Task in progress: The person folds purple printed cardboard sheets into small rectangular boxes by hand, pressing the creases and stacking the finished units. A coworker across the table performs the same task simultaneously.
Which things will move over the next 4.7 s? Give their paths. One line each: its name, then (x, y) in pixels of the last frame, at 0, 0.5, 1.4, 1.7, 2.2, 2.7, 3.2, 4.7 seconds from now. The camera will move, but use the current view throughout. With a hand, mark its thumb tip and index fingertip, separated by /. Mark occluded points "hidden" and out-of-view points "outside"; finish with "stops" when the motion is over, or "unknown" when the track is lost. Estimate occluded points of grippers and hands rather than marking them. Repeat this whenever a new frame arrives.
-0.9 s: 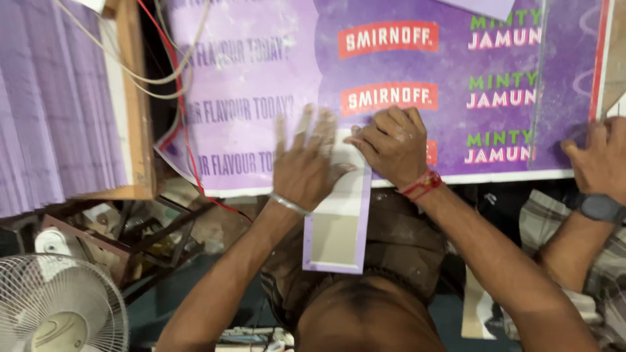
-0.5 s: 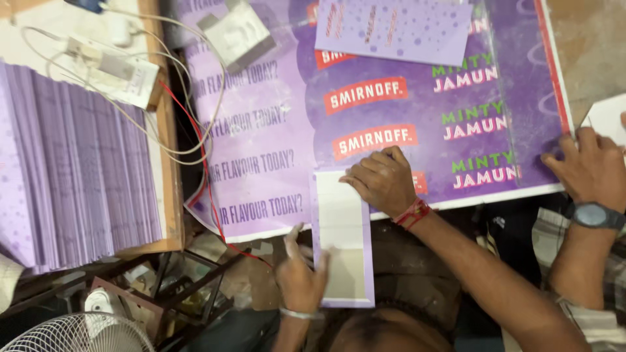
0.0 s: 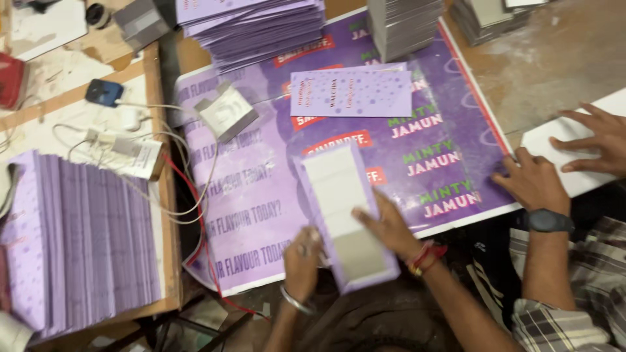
folded purple printed cardboard cover: (346, 215) (349, 90) (305, 114) (352, 66) (292, 14) outside outside outside
small bunch of purple printed covers: (351, 92) (351, 92) (296, 110) (347, 45) (285, 14) (248, 4) outside hidden
left hand: (313, 229)/(321, 225) (330, 190)/(318, 187) (327, 189)/(314, 182) (326, 191)/(315, 182) (326, 189)/(314, 179) (326, 188)/(314, 181) (325, 187)/(315, 183) (323, 182)/(310, 186)
right hand: (349, 212)/(347, 190) (345, 119)/(339, 92) (333, 113)/(324, 100) (349, 83)/(358, 65) (345, 40)/(346, 30) unknown

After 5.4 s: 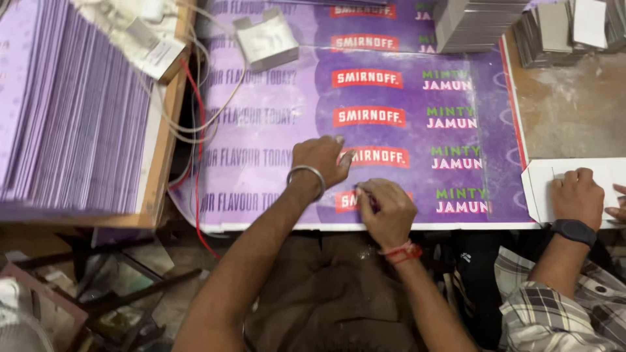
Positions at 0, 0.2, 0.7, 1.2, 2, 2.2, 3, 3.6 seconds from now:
left hand: (349, 152)/(337, 145) (347, 156)/(336, 153) (349, 158)/(335, 157) (344, 157)/(333, 154) (343, 128)/(333, 141) (342, 106)/(343, 114) (340, 106)/(342, 113) (337, 113)/(340, 117)
right hand: (363, 187)/(365, 183) (361, 181)/(363, 178) (357, 188)/(361, 188) (353, 187)/(353, 184) (357, 145)/(358, 145) (346, 111)/(349, 119) (347, 107)/(350, 120) (345, 113)/(347, 123)

